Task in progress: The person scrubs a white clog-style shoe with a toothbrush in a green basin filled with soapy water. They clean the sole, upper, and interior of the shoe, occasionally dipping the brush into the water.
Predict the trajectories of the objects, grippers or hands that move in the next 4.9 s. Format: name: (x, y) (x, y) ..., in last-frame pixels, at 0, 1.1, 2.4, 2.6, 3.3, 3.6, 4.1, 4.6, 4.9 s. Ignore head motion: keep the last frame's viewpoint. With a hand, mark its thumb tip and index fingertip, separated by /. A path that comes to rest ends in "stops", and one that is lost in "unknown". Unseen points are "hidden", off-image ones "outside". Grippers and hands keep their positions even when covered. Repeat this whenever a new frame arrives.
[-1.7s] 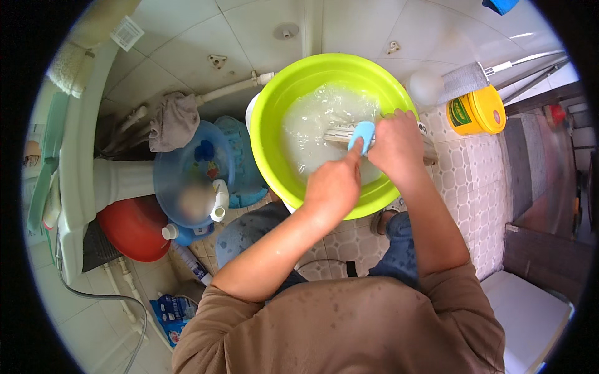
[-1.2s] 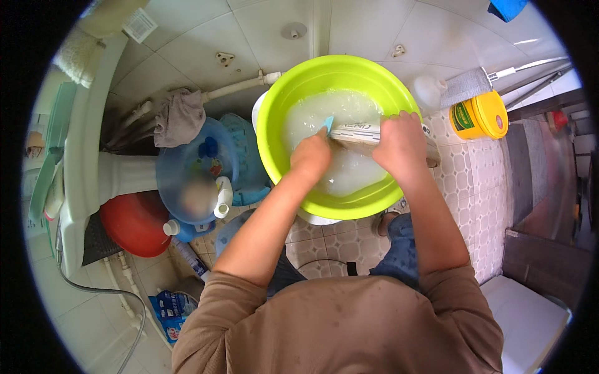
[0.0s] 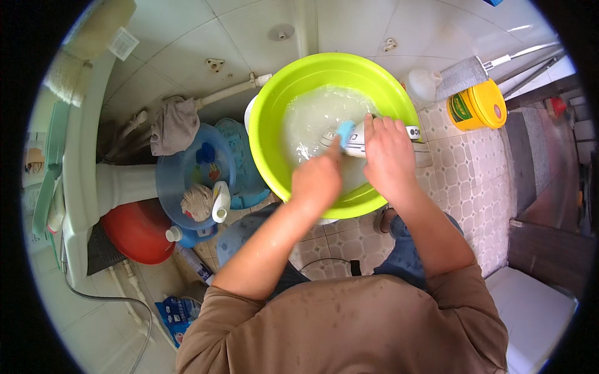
white clog shoe: (374, 142) (362, 128) (366, 128) (368, 130) (370, 125) stops
light blue scrubbing brush: (343, 137) (310, 127) (296, 115) (302, 116) (354, 113) (349, 113) (317, 118) (363, 112) (362, 113)
left hand: (330, 160)/(329, 143) (309, 135)/(308, 133) (299, 129)/(295, 121) (302, 128)/(298, 120) (351, 137)/(349, 120) (350, 139)/(349, 120) (324, 129)/(322, 117) (351, 134)/(352, 117) (350, 133)/(351, 117)
right hand: (377, 153)/(374, 121) (377, 148)/(361, 113) (392, 136)/(377, 124) (389, 139)/(374, 118) (388, 134)/(382, 100) (387, 136)/(384, 99) (389, 134)/(383, 101) (386, 128)/(387, 87) (386, 131)/(383, 89)

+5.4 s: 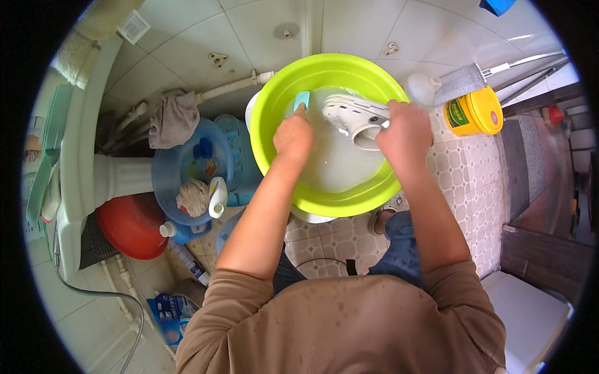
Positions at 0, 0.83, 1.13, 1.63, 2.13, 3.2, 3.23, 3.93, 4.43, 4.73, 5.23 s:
white clog shoe: (368, 121) (370, 123) (370, 122) (369, 123) (369, 124) (370, 123) (368, 123) (367, 123) (378, 113) (379, 117) (373, 111)
light blue scrubbing brush: (300, 106) (349, 119) (351, 118) (333, 118) (340, 113) (353, 122) (346, 115) (345, 113) (312, 99) (318, 92) (303, 82)
left hand: (305, 119)/(303, 117) (346, 142)/(344, 123) (347, 144)/(347, 124) (337, 140)/(333, 120) (341, 140)/(335, 116) (342, 147)/(342, 125) (342, 146)/(341, 124) (344, 138)/(343, 124) (310, 110)/(311, 112) (306, 91)/(323, 106) (303, 95)/(308, 97)
right hand: (392, 123)/(393, 113) (395, 120)/(398, 112) (394, 119)/(397, 113) (395, 123)/(395, 109) (395, 122)/(397, 115) (392, 124)/(393, 116) (392, 124)/(393, 116) (388, 125)/(391, 117) (424, 133)/(423, 108) (432, 133)/(431, 110) (422, 131)/(433, 110)

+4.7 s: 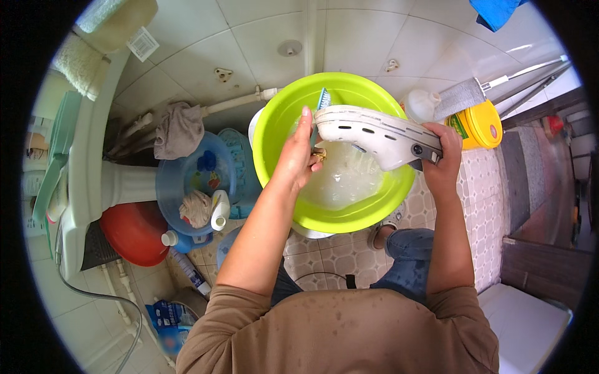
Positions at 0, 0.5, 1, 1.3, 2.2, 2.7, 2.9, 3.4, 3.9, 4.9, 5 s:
white clog shoe: (379, 136) (373, 130) (345, 130) (342, 129) (368, 129) (362, 145) (363, 145) (363, 143) (353, 147) (327, 153) (327, 152)
light blue scrubbing brush: (320, 110) (306, 101) (282, 100) (273, 96) (313, 146) (348, 117) (349, 112) (353, 126) (346, 133) (310, 134) (290, 123)
left hand: (309, 109)/(325, 124) (306, 114)/(310, 116) (285, 118)/(289, 126) (296, 123)/(292, 122) (305, 153)/(300, 145) (335, 146)/(345, 125) (338, 139)/(344, 122) (343, 152)/(349, 133) (341, 160)/(344, 143) (302, 152)/(290, 148) (296, 143)/(284, 146)
right hand: (430, 151)/(429, 129) (420, 149)/(431, 129) (392, 154)/(388, 135) (371, 142)/(374, 126) (346, 143)/(388, 106) (342, 146)/(367, 103) (347, 143)/(372, 104) (350, 135)/(375, 106) (338, 145)/(363, 111) (343, 139)/(368, 131) (339, 140)/(354, 137)

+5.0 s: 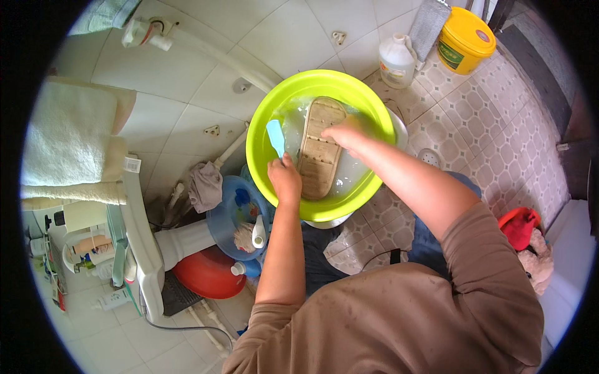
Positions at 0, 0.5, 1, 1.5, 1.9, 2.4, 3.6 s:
white clog shoe: (321, 148) (330, 148) (328, 143) (314, 135) (326, 139) (334, 123) (334, 131)
light blue scrubbing brush: (277, 141) (284, 156) (295, 140) (286, 140) (300, 148) (288, 126) (306, 97)
left hand: (289, 155)/(284, 161) (300, 165)/(310, 163) (302, 155)/(304, 161) (294, 155)/(304, 150) (295, 150)/(307, 153) (298, 143)/(289, 132) (313, 124)/(310, 104)
right hand: (323, 134)/(341, 121) (322, 135)/(324, 122) (320, 112)/(314, 122) (326, 137)/(297, 99) (334, 144)/(301, 107) (326, 117)/(329, 76) (317, 136)/(326, 84)

